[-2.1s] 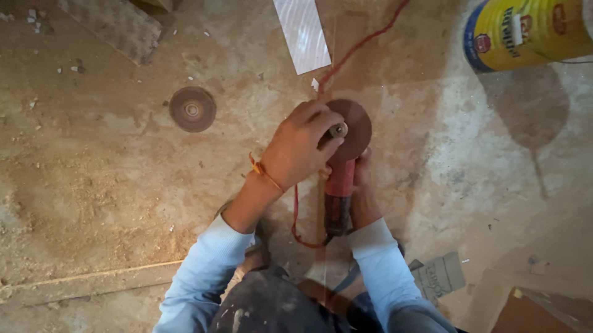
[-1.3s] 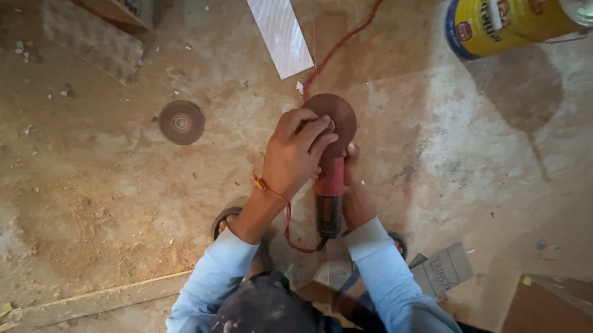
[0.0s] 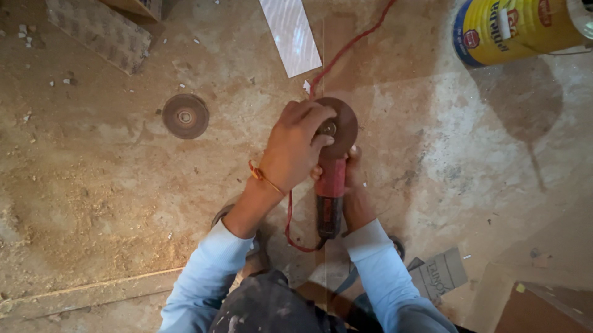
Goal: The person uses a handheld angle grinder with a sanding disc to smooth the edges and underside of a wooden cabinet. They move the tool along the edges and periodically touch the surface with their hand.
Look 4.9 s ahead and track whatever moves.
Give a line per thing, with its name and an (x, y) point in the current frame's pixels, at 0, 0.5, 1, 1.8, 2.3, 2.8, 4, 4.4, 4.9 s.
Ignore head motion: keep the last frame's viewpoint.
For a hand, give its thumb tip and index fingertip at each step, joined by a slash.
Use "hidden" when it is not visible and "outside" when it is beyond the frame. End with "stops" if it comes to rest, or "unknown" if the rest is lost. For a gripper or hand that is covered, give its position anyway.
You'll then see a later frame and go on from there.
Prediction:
red angle grinder with sanding disc: (331, 168) (333, 169) (335, 166) (338, 170) (341, 166) (341, 167) (342, 168) (341, 168) (348, 171)
left hand: (328, 139)/(332, 120) (333, 140)/(335, 125) (333, 134)/(338, 123) (327, 164)/(366, 136) (349, 134)/(349, 118) (338, 152)/(352, 134) (351, 149)/(371, 135) (338, 149)/(369, 134) (348, 172)/(376, 104)
right hand: (354, 145)/(332, 143) (359, 144)/(326, 139) (358, 144)/(331, 141) (360, 145)/(334, 116) (366, 144)/(341, 140) (365, 142)/(339, 143) (365, 142)/(338, 112) (362, 143)/(334, 115) (371, 145)/(344, 109)

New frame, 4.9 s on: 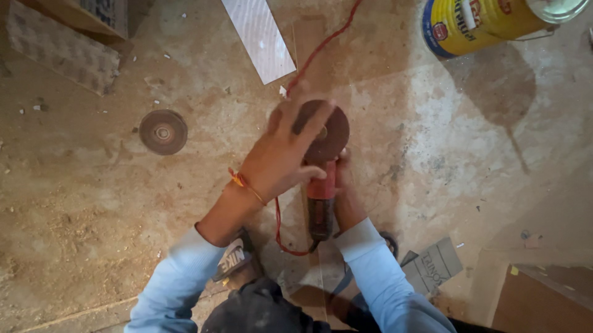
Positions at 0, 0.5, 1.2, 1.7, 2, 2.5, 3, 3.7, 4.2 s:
left hand: (321, 173)/(338, 104) (309, 153)/(345, 139) (326, 163)/(311, 103) (314, 159)/(343, 133) (311, 153)/(342, 126) (300, 162)/(336, 137) (325, 158)/(332, 126) (323, 152)/(315, 96) (312, 166)/(334, 126)
right hand: (343, 145)/(315, 112) (340, 141)/(316, 118) (330, 146)/(306, 110) (337, 146)/(314, 110) (336, 144)/(314, 120) (337, 147)/(308, 124) (334, 144)/(307, 124) (333, 143)/(309, 125) (334, 147)/(306, 131)

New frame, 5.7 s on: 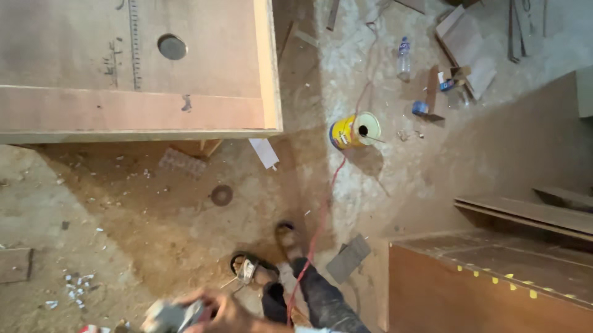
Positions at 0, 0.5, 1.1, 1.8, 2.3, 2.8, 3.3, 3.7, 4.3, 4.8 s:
red angle grinder with sanding disc: (176, 319) (77, 327) outside outside outside outside outside outside outside outside
left hand: (224, 332)/(232, 307) outside/(88, 307) outside outside outside outside outside outside outside outside
right hand: (200, 324)/(187, 308) outside/(48, 332) outside outside outside outside outside outside outside outside

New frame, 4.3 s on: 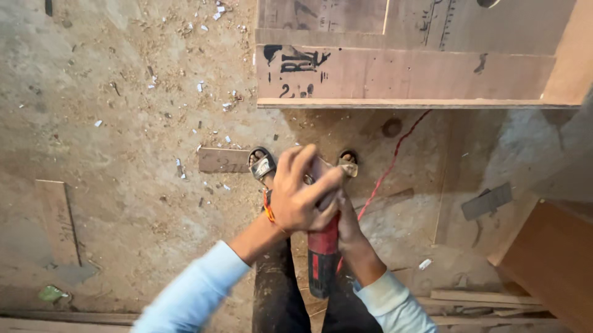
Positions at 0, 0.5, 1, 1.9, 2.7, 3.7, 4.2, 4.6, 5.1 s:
red angle grinder with sanding disc: (323, 227) (327, 207) (329, 216) (321, 180) (301, 164) (285, 149) (267, 143) (303, 131) (387, 106)
left hand: (337, 194)/(338, 166) (295, 200)/(266, 172) (338, 173)/(318, 143) (316, 227)/(308, 218) (305, 228)/(287, 219) (301, 190)/(282, 178) (291, 181)/(268, 170) (320, 172)/(298, 161) (402, 147)/(374, 136)
right hand: (345, 190)/(319, 181) (346, 184)/(323, 172) (345, 177)/(327, 170) (296, 198)/(300, 182) (285, 175)/(292, 175) (264, 159)/(277, 158) (247, 153)/(262, 154) (277, 139)/(292, 140) (365, 113)/(378, 121)

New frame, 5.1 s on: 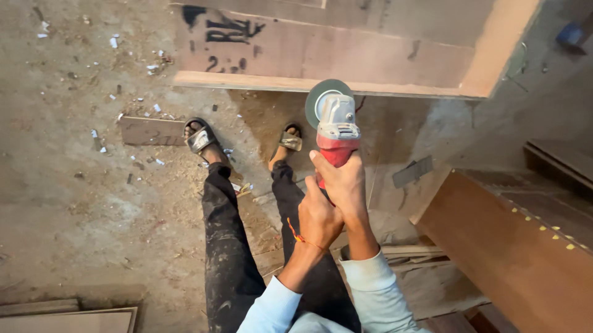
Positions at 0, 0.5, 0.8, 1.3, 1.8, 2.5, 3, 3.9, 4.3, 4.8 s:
red angle grinder with sanding disc: (337, 146) (400, 140) (313, 138) (403, 136) (467, 139) (426, 129) (476, 135) (474, 141) (502, 152) (476, 143)
left hand: (346, 192)/(320, 174) (392, 187)/(366, 168) (342, 187)/(308, 170) (417, 188)/(382, 166) (474, 183)/(444, 162) (448, 172)/(417, 156) (485, 175)/(455, 158) (486, 179)/(457, 162) (496, 185)/(472, 165) (485, 181)/(457, 163)
right hand: (314, 153)/(326, 159) (374, 142)/(377, 150) (303, 147)/(324, 136) (389, 139)/(406, 135) (458, 138)/(462, 144) (427, 134)/(438, 126) (473, 133)/(483, 134) (476, 140)/(482, 138) (501, 144)/(506, 144) (479, 140)/(485, 139)

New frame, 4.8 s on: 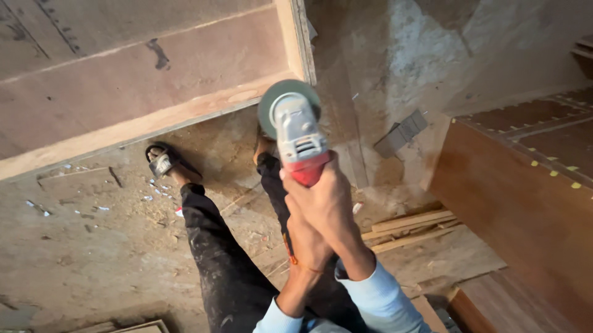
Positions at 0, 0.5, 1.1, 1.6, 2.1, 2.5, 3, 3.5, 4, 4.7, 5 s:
red angle grinder with sanding disc: (305, 163) (370, 150) (401, 142) (327, 172) (297, 161) (305, 156) (334, 158) (299, 161) (274, 169) (296, 164) (316, 156)
left hand: (341, 209)/(305, 190) (365, 210)/(337, 176) (308, 96)/(303, 59) (346, 230)/(311, 186) (330, 215)/(291, 189) (337, 209)/(297, 183) (346, 215)/(309, 186) (332, 210)/(294, 183) (323, 213)/(284, 189) (336, 205)/(301, 184) (348, 203)/(310, 180)
right hand: (282, 172)/(312, 154) (341, 157)/(355, 151) (373, 151)/(395, 133) (303, 179)/(322, 164) (271, 175)/(303, 159) (278, 168)/(307, 153) (299, 169)/(318, 162) (272, 170)/(300, 153) (257, 183)/(284, 161) (275, 177)/(302, 156) (292, 166)/(317, 153)

